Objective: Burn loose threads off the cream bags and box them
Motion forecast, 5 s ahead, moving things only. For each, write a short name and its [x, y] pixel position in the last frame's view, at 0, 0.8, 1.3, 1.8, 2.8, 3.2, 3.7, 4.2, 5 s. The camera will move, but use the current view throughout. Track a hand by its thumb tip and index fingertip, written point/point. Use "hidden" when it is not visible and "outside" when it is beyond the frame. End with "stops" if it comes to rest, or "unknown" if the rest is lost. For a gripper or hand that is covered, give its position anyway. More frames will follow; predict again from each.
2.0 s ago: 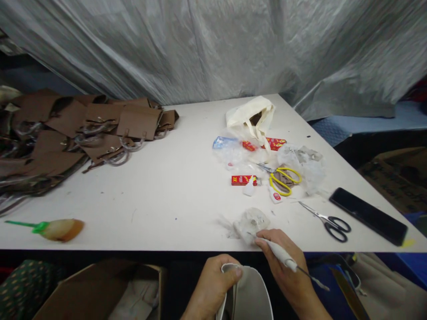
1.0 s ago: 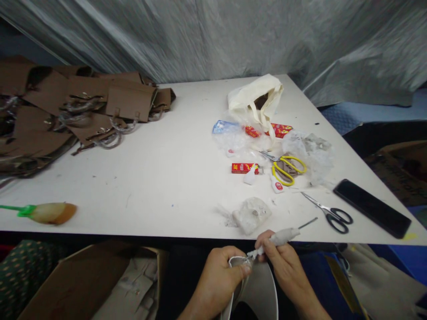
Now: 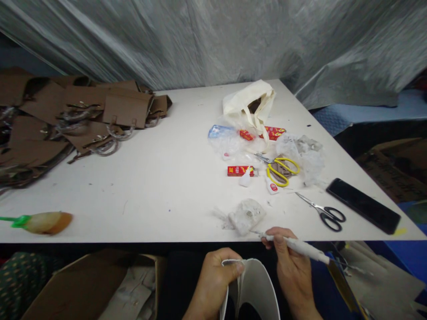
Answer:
white tape-wrapped pointed tool: [302, 248] [264, 239] [276, 240] [273, 243] outside outside outside outside outside
cream leather bag: [251, 290] [235, 287] [240, 290] [243, 294] outside outside outside outside outside
left hand: [244, 265]/[242, 269] [232, 258]/[229, 260] [236, 261]/[234, 262] [237, 261]/[235, 262] unknown
right hand: [278, 236]/[268, 239] [247, 229]/[248, 235] [258, 239]/[252, 255] [252, 242]/[250, 258] [293, 307]/[278, 291] outside outside outside outside

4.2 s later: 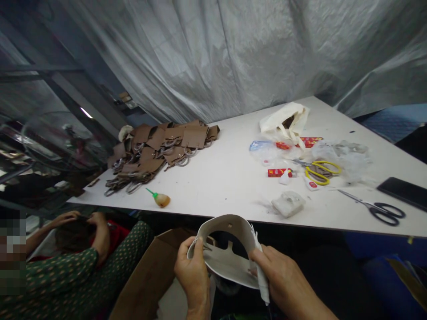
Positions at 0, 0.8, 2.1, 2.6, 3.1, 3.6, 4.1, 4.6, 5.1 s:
white tape-wrapped pointed tool: [262, 276] [273, 260] [259, 238] [268, 236] [335, 225] [316, 210] [301, 212] [311, 212] [302, 211]
cream leather bag: [228, 252] [227, 251] [232, 267] [233, 252] [273, 248] [281, 242] [282, 243] [285, 245] [291, 247]
left hand: [200, 238]/[197, 239] [198, 247]/[194, 248] [245, 244]/[252, 233] [238, 220]/[237, 223] [274, 231]/[273, 234] [279, 229]/[279, 233] [277, 231]/[279, 234] [282, 233]/[282, 237] [285, 236]/[285, 240]
right hand: [263, 268]/[254, 266] [259, 257]/[264, 253] [248, 231]/[252, 232] [256, 225]/[257, 218] [307, 209]/[303, 212] [296, 203]/[294, 205] [286, 203]/[287, 206] [293, 210]/[291, 223] [288, 210]/[292, 225]

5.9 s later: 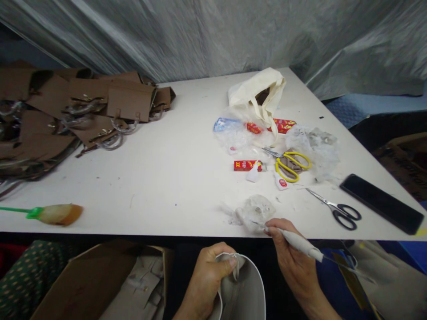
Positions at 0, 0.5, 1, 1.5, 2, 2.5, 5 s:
white tape-wrapped pointed tool: [300, 244] [274, 238] [277, 240] [267, 236] [289, 317] [273, 319] outside
cream leather bag: [242, 289] [238, 289] [240, 291] [242, 293] [242, 304] outside hidden
left hand: [239, 261]/[236, 264] [238, 263]/[235, 265] [239, 264]/[237, 265] [240, 266]/[237, 265] [240, 274]/[236, 270] [244, 300]/[241, 300] [154, 250]/[163, 247]
right hand: [271, 228]/[267, 230] [256, 226]/[257, 233] [255, 240]/[253, 257] [248, 239]/[249, 256] [257, 298]/[250, 302] [253, 304]/[249, 291] [415, 268]/[378, 243]

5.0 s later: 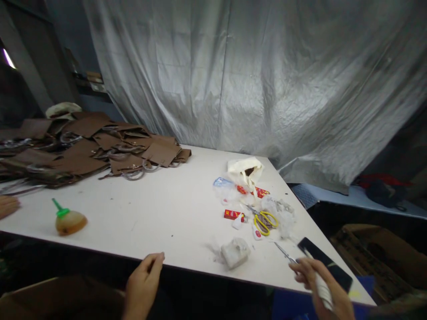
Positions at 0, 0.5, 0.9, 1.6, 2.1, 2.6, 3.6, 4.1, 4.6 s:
white tape-wrapped pointed tool: [320, 286] [247, 224] [241, 222] [262, 255] [256, 265] [253, 267] [251, 264] [251, 263] [258, 265]
small white glue bottle: [237, 223] [237, 223] [237, 221] [253, 251] [247, 260] [246, 260] [243, 256] [242, 255] [246, 258]
left hand: [163, 256]/[164, 262] [188, 238]/[188, 241] [189, 237]/[189, 239] stops
right hand: [308, 267]/[301, 263] [242, 220]/[246, 222] [237, 220]/[242, 219] [250, 250]/[251, 248] [246, 261]/[244, 256] [248, 262]/[243, 253] [251, 257]/[242, 249] [253, 255]/[243, 249] [248, 256]/[246, 252]

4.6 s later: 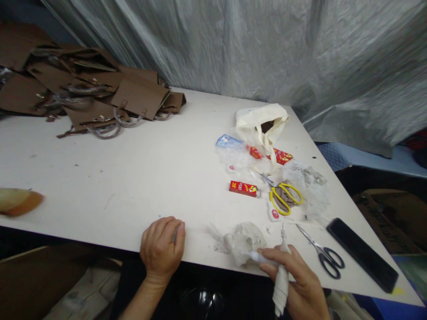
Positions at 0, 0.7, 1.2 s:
white tape-wrapped pointed tool: [282, 283] [268, 205] [252, 203]
small white glue bottle: [260, 258] [258, 198] [246, 196]
right hand: [265, 263]/[261, 255] [258, 198]/[263, 198] [255, 198]/[252, 197]

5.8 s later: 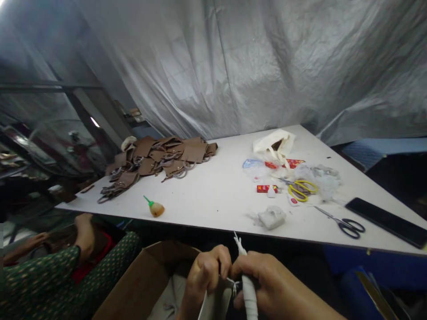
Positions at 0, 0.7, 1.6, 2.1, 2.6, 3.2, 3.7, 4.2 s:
white tape-wrapped pointed tool: [248, 289] [270, 275] [277, 249] [303, 226] [294, 218] [294, 218] [288, 222] [291, 232]
cream leather bag: [219, 300] [253, 289] [256, 251] [268, 246] stops
left hand: [207, 264]/[209, 296] [254, 279]/[253, 258] [258, 239]/[260, 244] [261, 235]/[260, 239] [263, 234]/[262, 237] [263, 237]/[263, 238] [267, 238]/[266, 241] [263, 235]/[263, 240]
right hand: [242, 302]/[235, 292] [254, 270]/[253, 271] [264, 239]/[256, 234] [284, 219]/[284, 222] [280, 213]/[278, 216] [281, 215]/[278, 224] [276, 219]/[275, 234] [275, 228]/[273, 238]

